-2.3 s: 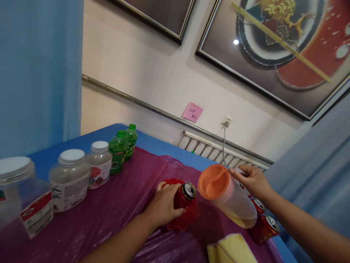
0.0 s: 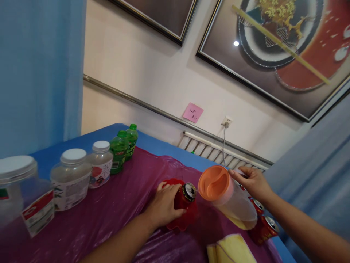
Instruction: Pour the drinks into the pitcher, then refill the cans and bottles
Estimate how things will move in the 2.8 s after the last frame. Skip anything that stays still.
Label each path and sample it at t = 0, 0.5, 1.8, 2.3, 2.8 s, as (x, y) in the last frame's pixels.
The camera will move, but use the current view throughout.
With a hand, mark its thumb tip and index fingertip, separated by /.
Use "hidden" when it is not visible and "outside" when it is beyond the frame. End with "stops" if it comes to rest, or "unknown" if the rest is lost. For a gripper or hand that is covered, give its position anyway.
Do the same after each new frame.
clear pitcher with orange lid: (228, 197) (228, 198) (226, 199) (221, 200) (217, 184)
red drink can: (185, 198) (185, 198) (185, 199) (184, 199) (178, 191)
left hand: (184, 214)/(185, 190) (184, 214)/(185, 190) (184, 215)/(186, 192) (183, 214)/(185, 190) (180, 203)/(181, 180)
right hand: (228, 172)/(245, 182) (229, 172)/(244, 183) (227, 173)/(242, 184) (227, 175)/(237, 186) (238, 176)/(238, 188)

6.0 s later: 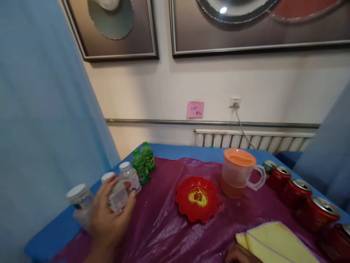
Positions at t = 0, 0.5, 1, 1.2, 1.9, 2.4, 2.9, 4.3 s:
clear plastic bottle with red and green label: (85, 209) (139, 188) (174, 174) (185, 170) (192, 178) (191, 179) (192, 180) (187, 173)
white bottle cap: (77, 191) (142, 173) (186, 161) (199, 157) (215, 184) (215, 185) (214, 184) (216, 203)

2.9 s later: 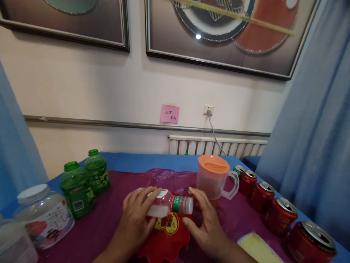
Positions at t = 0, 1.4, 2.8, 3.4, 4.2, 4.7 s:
clear pitcher with orange lid: (212, 178) (212, 178) (207, 189) (207, 171) (199, 172) (197, 172)
clear plastic bottle with red and green label: (160, 204) (153, 195) (162, 206) stops
white bottle cap: (188, 205) (189, 236) outside stops
left hand: (149, 211)/(160, 191) (158, 200)/(151, 187) (164, 215)/(159, 197) (165, 218)/(160, 198) (166, 221)/(160, 198) (166, 222)/(160, 198)
right hand: (189, 217)/(189, 192) (190, 246)/(186, 233) (225, 158)/(231, 173) (211, 133)/(222, 143) (198, 135)/(214, 141) (195, 135)/(210, 140)

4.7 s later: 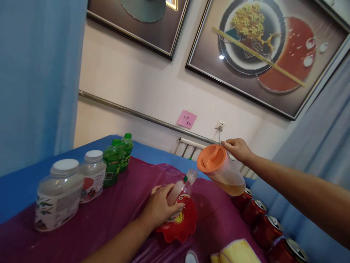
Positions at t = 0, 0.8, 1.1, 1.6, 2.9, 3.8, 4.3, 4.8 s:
clear pitcher with orange lid: (221, 169) (221, 167) (222, 167) (222, 166) (223, 164) stops
right hand: (221, 142)/(232, 150) (220, 140)/(232, 147) (220, 140)/(231, 147) (221, 139)/(232, 145) (222, 137)/(235, 143) stops

